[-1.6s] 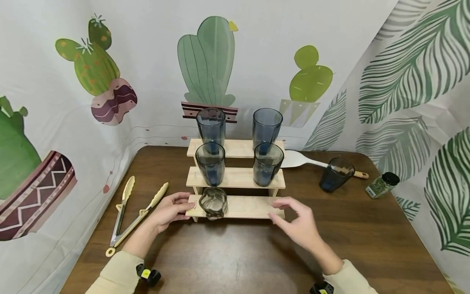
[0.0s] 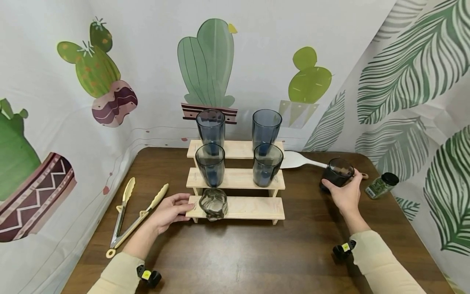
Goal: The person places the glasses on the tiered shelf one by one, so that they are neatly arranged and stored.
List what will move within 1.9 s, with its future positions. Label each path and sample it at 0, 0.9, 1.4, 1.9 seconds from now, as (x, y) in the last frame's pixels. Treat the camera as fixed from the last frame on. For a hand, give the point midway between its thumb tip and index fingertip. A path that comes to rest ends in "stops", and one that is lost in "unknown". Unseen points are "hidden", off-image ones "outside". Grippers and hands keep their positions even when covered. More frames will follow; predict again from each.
dark gray glass tumbler: (336, 175) (330, 180) (306, 191) (279, 200)
right hand: (341, 173) (333, 178) (308, 192) (280, 202)

